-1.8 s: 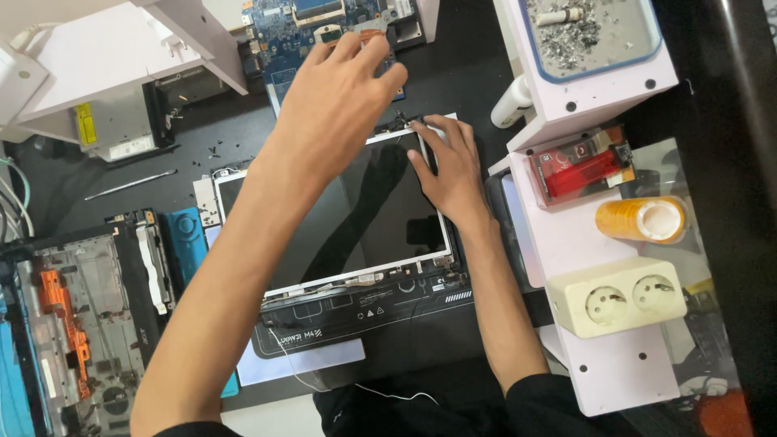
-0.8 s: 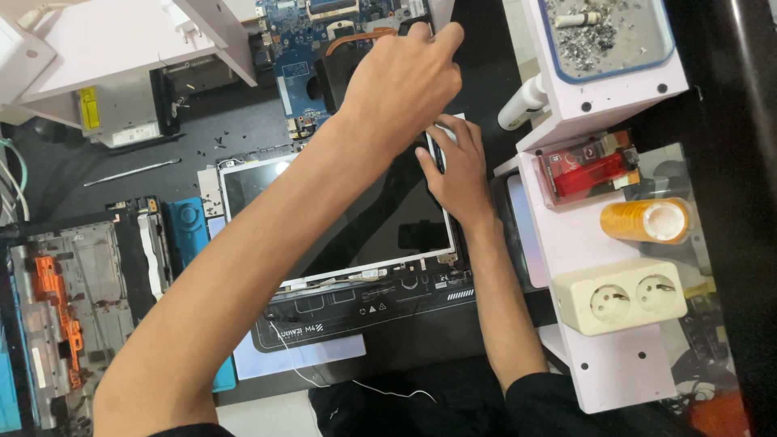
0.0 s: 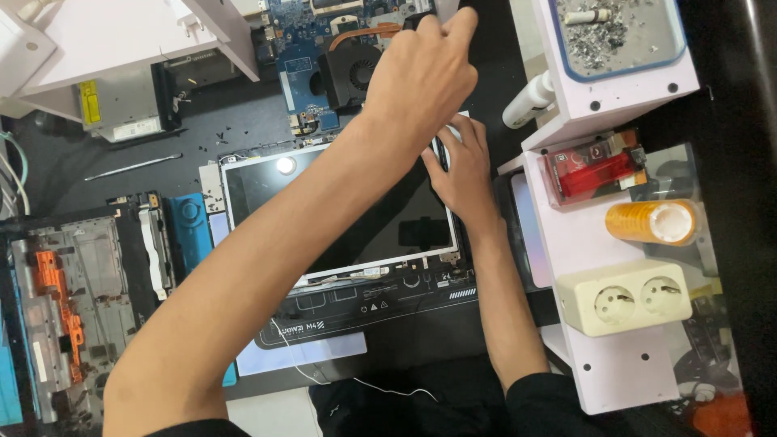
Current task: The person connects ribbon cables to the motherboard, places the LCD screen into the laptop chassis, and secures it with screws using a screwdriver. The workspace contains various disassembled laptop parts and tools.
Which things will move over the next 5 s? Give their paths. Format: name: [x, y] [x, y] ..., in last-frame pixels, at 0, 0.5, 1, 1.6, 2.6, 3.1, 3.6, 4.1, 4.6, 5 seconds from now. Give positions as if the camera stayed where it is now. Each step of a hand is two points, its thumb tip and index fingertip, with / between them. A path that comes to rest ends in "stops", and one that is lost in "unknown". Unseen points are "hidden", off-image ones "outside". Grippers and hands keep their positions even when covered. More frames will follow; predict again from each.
left hand: [429, 84]/[431, 71] [430, 83]/[435, 72] [447, 81]/[445, 75] [422, 81]/[426, 66] [450, 83]/[450, 77] [426, 73]/[424, 70] [370, 42]/[376, 44] [385, 70]/[386, 74] [412, 61]/[417, 50] [438, 56]/[435, 65]

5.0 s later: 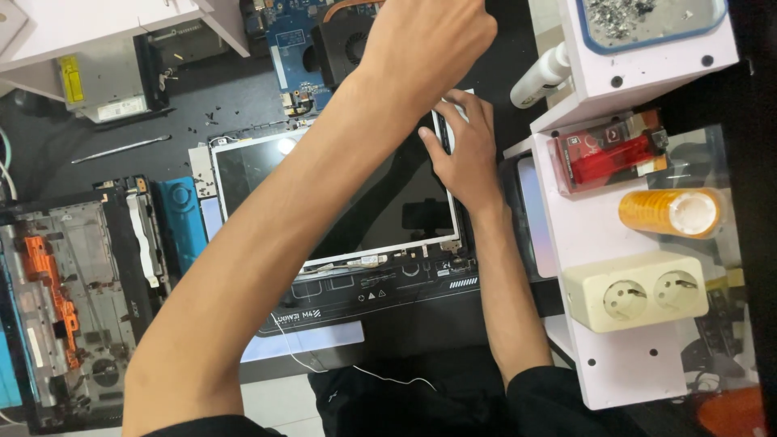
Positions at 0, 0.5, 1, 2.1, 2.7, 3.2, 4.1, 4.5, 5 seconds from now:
black-handled screwdriver: hidden hidden hidden hidden hidden [391, 85] [344, 132] [223, 183] [212, 275]
left hand: [446, 31]/[442, 40] [440, 33]/[442, 34] [425, 47]/[429, 49] [421, 49]/[421, 52] [421, 43]/[422, 38] [380, 75]/[368, 61] [325, 129]/[313, 130] [202, 212]/[217, 217] [216, 315]/[228, 312]
right hand: [425, 134]/[430, 102] [426, 133]/[433, 97] [427, 134]/[434, 102] [429, 135]/[435, 103] [429, 136]/[431, 102] [426, 134]/[434, 100] [421, 138]/[421, 130] [420, 133]/[413, 125] [324, 209]/[315, 199]

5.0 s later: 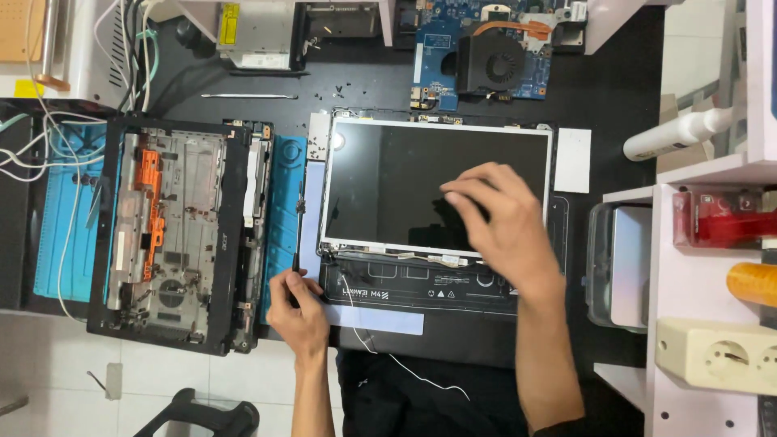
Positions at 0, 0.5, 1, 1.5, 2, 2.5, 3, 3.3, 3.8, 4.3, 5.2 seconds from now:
right hand: [453, 197]/[448, 187] [308, 187]/[304, 180] [310, 185]/[308, 177] [324, 166]/[317, 154] [324, 154]/[321, 147] [325, 152]/[324, 152] [324, 148]/[321, 148] [325, 149]/[322, 146] [332, 145]/[326, 142] [321, 146]/[318, 140] [312, 157]/[308, 150]

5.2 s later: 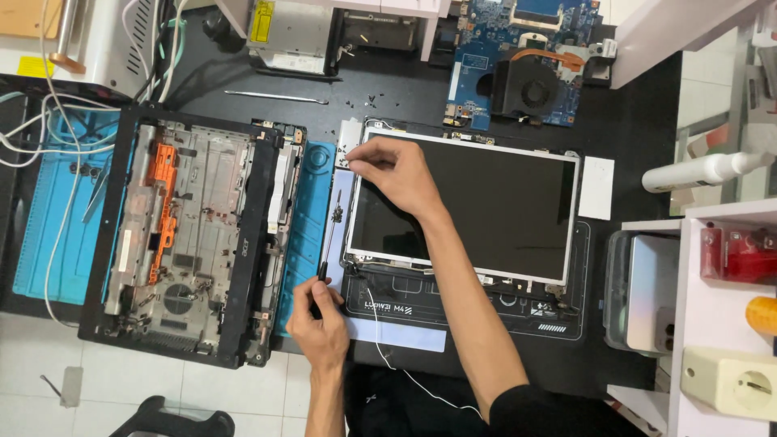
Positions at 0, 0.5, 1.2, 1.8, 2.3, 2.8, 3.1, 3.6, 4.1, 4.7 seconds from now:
right hand: [351, 164]/[347, 157] [349, 158]/[349, 152] [347, 159]/[342, 154] [347, 156]/[346, 155] [345, 156]/[346, 153] [342, 150]/[343, 145] [344, 151]/[343, 149] [349, 142]/[345, 136] [337, 165]/[339, 160] [339, 163]/[332, 158]

